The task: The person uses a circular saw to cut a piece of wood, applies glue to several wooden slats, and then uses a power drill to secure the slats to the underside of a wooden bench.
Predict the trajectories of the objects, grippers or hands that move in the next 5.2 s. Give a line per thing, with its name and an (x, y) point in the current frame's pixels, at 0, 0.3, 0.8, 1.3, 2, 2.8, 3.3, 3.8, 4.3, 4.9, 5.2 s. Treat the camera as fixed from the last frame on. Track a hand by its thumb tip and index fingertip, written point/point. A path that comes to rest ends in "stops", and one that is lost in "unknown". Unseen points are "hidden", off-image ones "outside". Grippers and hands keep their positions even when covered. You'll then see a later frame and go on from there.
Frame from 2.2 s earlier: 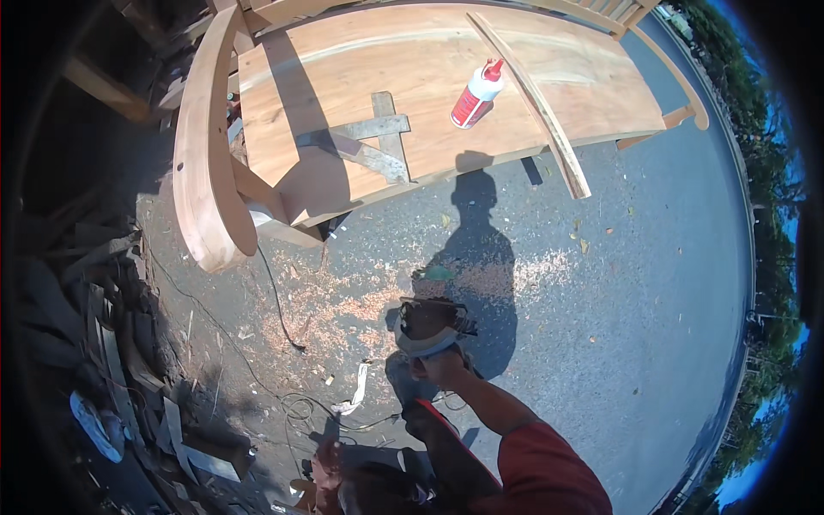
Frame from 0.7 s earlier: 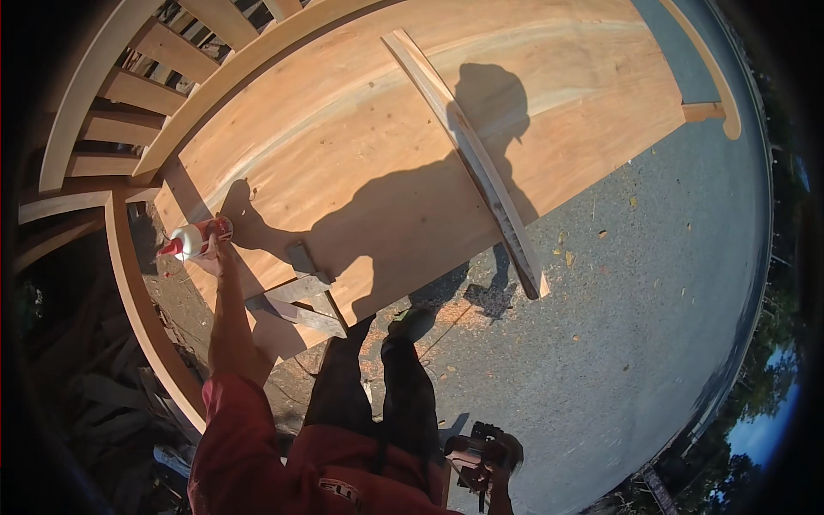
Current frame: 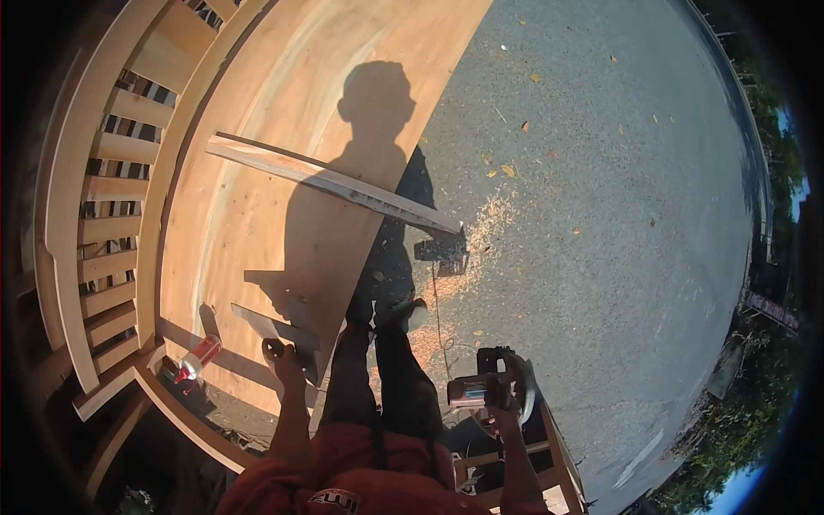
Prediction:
red circular saw: (493, 389) (470, 375) (430, 353) (380, 303) (361, 268) (361, 265) (359, 265) (362, 260) (365, 250) (378, 246) (369, 237)
triangular wooden square jig: (286, 341) (343, 206) (366, 191) (367, 189) (363, 185) (362, 185) (362, 186) (363, 184) stops
bundle of wooden slats: (332, 183) (332, 183) (348, 191) (347, 189) (347, 188) (349, 190) (348, 189) (346, 189) (343, 190) (335, 183) (327, 180)
left hand: (291, 340)/(274, 333) (314, 212)/(319, 177) (341, 207)/(352, 165) (330, 221)/(353, 173) (329, 221)/(353, 174) (325, 221)/(350, 174) (326, 220)/(352, 175) (325, 220)/(353, 175) (328, 222)/(353, 176) (338, 211)/(359, 178) (342, 215)/(360, 179)
right hand: (490, 405)/(495, 396) (464, 397)/(470, 392) (420, 386)/(430, 376) (361, 344)/(382, 322) (334, 309)/(357, 287) (331, 305)/(356, 283) (330, 299)/(346, 293) (331, 294)/(345, 291) (337, 284)/(349, 279) (351, 285)/(362, 274) (353, 273)/(369, 257)

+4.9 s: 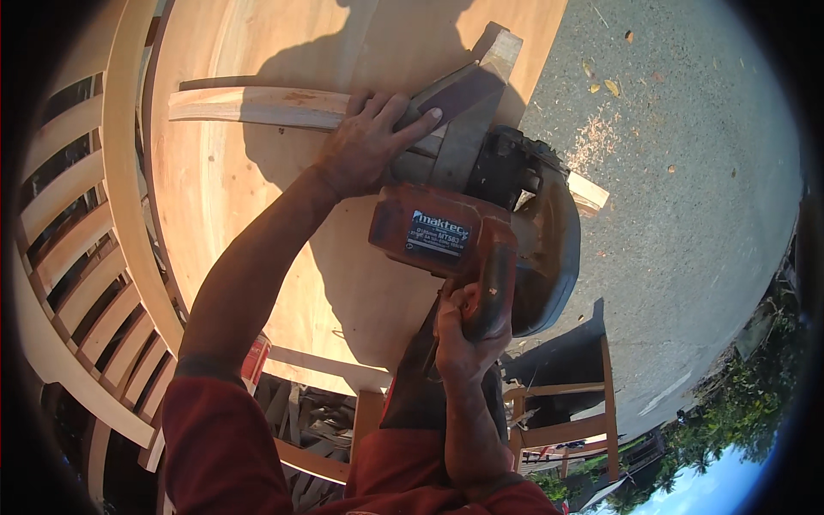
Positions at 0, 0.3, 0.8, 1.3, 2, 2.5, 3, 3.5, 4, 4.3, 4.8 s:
red circular saw: (487, 241) (477, 236) (478, 239) (483, 235) (484, 229) (487, 223) (485, 224) (477, 249) stops
bundle of wooden slats: (393, 122) (378, 118) (384, 120) (383, 117) (382, 117) (378, 117) (378, 117) (375, 116) (374, 114) (372, 114) (395, 129)
left hand: (403, 166)/(439, 113) (412, 172)/(442, 115) (418, 176)/(445, 117) (418, 174)/(442, 115) (414, 171)/(442, 116) (416, 168)/(443, 115) (416, 171)/(440, 117) (413, 185)/(439, 112) (412, 185)/(438, 109) (405, 184)/(437, 111) (402, 180)/(421, 112)
right hand: (447, 309)/(465, 291) (455, 305)/(479, 273) (461, 305)/(485, 278) (460, 306)/(488, 270) (463, 302)/(494, 262) (467, 296)/(494, 262) (462, 298)/(487, 265) (453, 315)/(475, 291) (456, 316)/(480, 288) (454, 314)/(479, 291) (432, 311)/(452, 295)

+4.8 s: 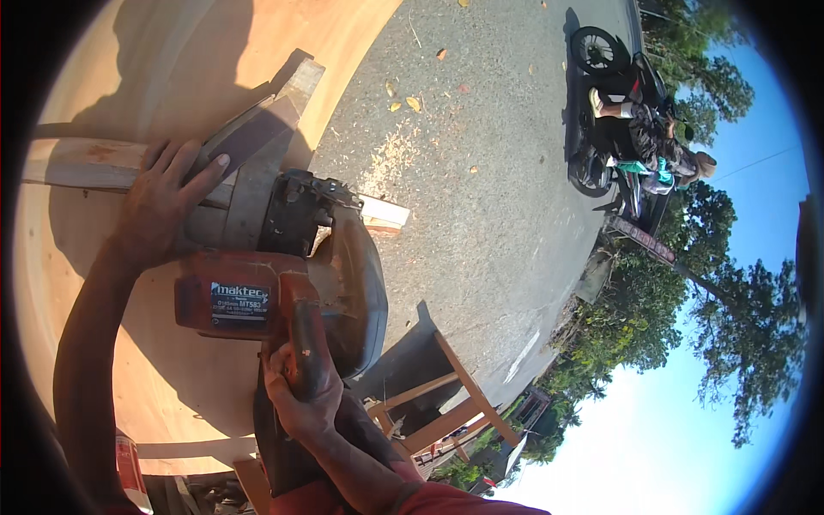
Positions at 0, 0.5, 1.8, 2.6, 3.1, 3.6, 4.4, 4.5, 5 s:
red circular saw: (296, 294) (293, 278) (300, 255) (306, 244) (306, 236) (307, 221) (440, 281) (437, 295) (385, 318)
triangular wooden square jig: (252, 161) (256, 155) (263, 141) (267, 141) (265, 142) (264, 139) (247, 169) (244, 167) (231, 163)
bundle of wooden slats: (193, 180) (182, 175) (166, 169) (160, 170) (156, 171) (146, 174) (149, 172) (156, 167) (172, 175)
left hand: (205, 236)/(217, 157) (206, 229)/(221, 164) (220, 219)/(234, 164) (215, 233)/(232, 162) (214, 245)/(231, 165) (209, 249)/(230, 164) (192, 250)/(219, 160) (188, 247)/(218, 155) (175, 239)/(210, 146)
right hand: (266, 371)/(280, 350) (274, 354)/(287, 326) (299, 342)/(317, 300) (299, 331)/(325, 283) (299, 323)/(321, 276) (303, 307)/(325, 259) (446, 347)/(445, 334) (442, 350)/(443, 338) (382, 373)/(400, 335)

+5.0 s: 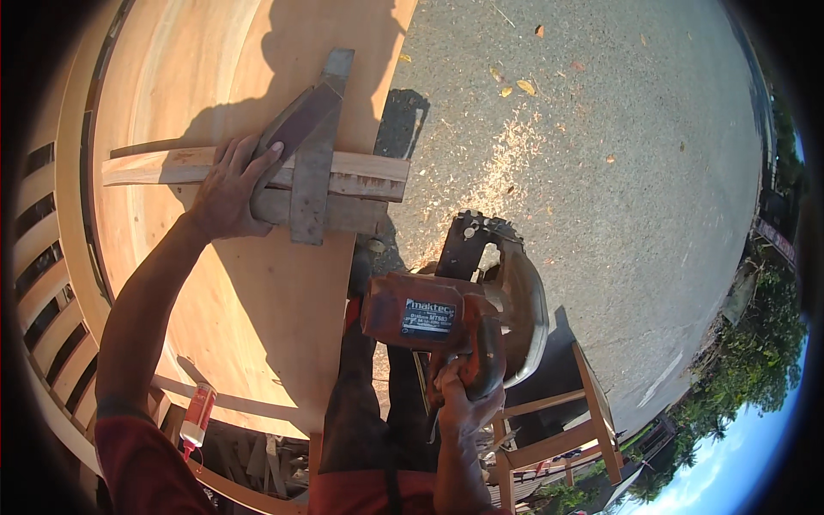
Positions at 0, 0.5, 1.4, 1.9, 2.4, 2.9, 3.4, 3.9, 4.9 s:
red circular saw: (463, 312) (428, 312) (429, 292) (430, 291) (401, 306) (349, 289) (344, 285) (351, 279) (344, 258)
left hand: (263, 221)/(281, 141) (264, 219)/(280, 140) (266, 219)/(282, 141) (266, 220)/(283, 141) (266, 221)/(284, 141) (269, 222)/(286, 141) (271, 222)/(286, 142) (276, 220)/(292, 141) (293, 209)/(299, 139)
right hand: (447, 372)/(479, 333) (415, 377)/(447, 333) (419, 355)/(446, 310) (410, 351)/(427, 332) (375, 383)/(405, 350) (322, 366)/(348, 329) (312, 363)/(337, 326) (324, 356)/(337, 339) (332, 338)/(357, 302)

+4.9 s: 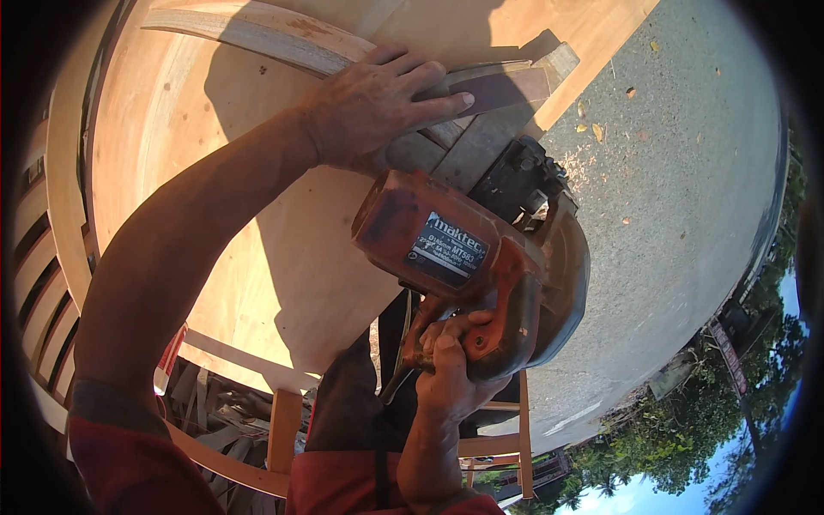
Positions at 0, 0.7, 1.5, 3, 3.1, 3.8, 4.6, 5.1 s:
red circular saw: (484, 257) (489, 249) (501, 240) (496, 243) (496, 246) (499, 241) (508, 229) (515, 222)
triangular wooden square jig: (489, 116) (492, 111) (495, 106) (496, 104) (495, 104) (497, 100) stops
right hand: (447, 339)/(479, 306) (457, 332)/(491, 295) (465, 322)/(505, 287) (457, 325)/(498, 292) (457, 325)/(498, 292) (461, 326)/(499, 293) (471, 316)/(511, 284) (481, 308)/(521, 274)

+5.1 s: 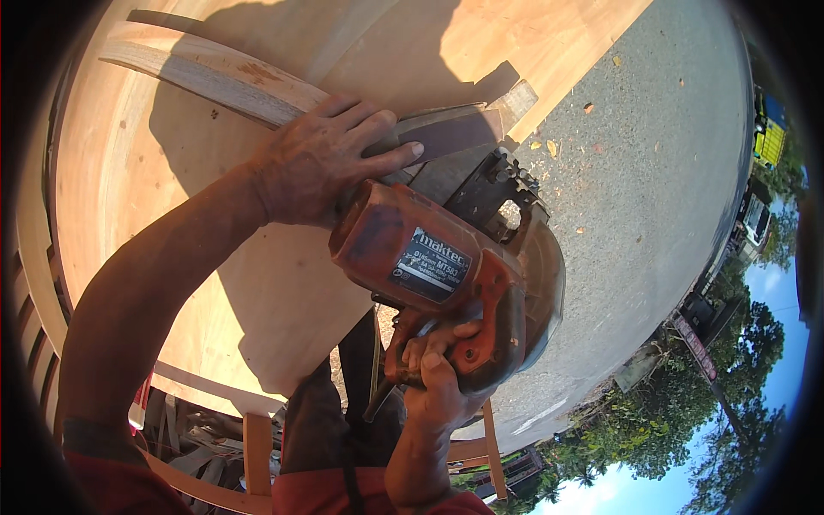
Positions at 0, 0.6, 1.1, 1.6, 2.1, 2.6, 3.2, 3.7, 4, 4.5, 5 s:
red circular saw: (460, 273) (471, 263) (505, 228) (532, 304) (482, 201) (470, 183) (457, 163) (457, 163) (457, 163) (457, 163) hidden
red and white glue bottle: (139, 403) (139, 403) (139, 403) (139, 403) (139, 403) (139, 403) (139, 403) (139, 403) (125, 373) (310, 466) (510, 473)
triangular wooden square jig: (449, 148) (454, 143) (397, 210) (419, 162) (400, 151) (426, 168) (220, 210) (205, 243) (205, 243) (205, 243) hidden
bundle of wooden slats: (312, 111) (314, 108) (312, 110) (318, 125) (344, 143) (290, 110) (313, 119) (306, 267) (377, 335) (471, 431) (516, 476)
left hand: (368, 201)/(422, 151) (362, 214)/(425, 150) (338, 207)/(415, 150) (325, 213)/(406, 140) (323, 206)/(412, 140) (323, 220)/(410, 152) (247, 286)/(197, 239) (282, 346)/(233, 311) (144, 339)/(129, 319) (364, 334)/(370, 290) (518, 420)/(522, 398)
right hand: (430, 351)/(466, 317) (446, 346)/(485, 307) (501, 303)/(527, 265) (575, 343)/(562, 318) (428, 229)/(431, 225) (407, 197)/(412, 189) (452, 256)/(501, 220) (394, 404)/(406, 372) (426, 462)/(440, 435) (417, 490)/(435, 473) (441, 504)/(442, 495)

